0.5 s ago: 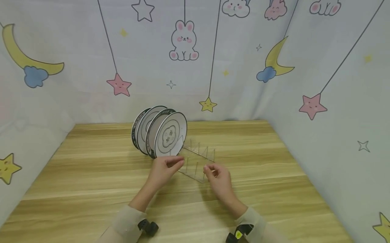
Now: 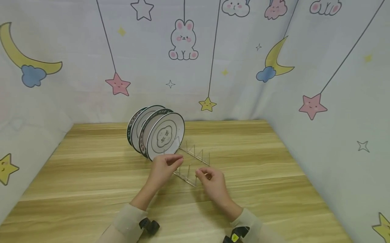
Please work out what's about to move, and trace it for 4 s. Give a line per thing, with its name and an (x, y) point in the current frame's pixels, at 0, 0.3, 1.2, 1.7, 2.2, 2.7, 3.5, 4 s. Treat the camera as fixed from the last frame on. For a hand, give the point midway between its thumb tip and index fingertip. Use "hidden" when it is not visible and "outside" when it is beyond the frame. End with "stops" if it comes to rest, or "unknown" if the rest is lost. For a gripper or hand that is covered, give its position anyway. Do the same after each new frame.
wire dish rack with plates: (170, 149) (168, 150) (168, 150) (168, 149) (170, 150) (173, 149) (179, 149) hidden
right hand: (193, 171) (190, 172) (207, 149) (202, 154) (203, 156) (201, 160) (197, 169) unknown

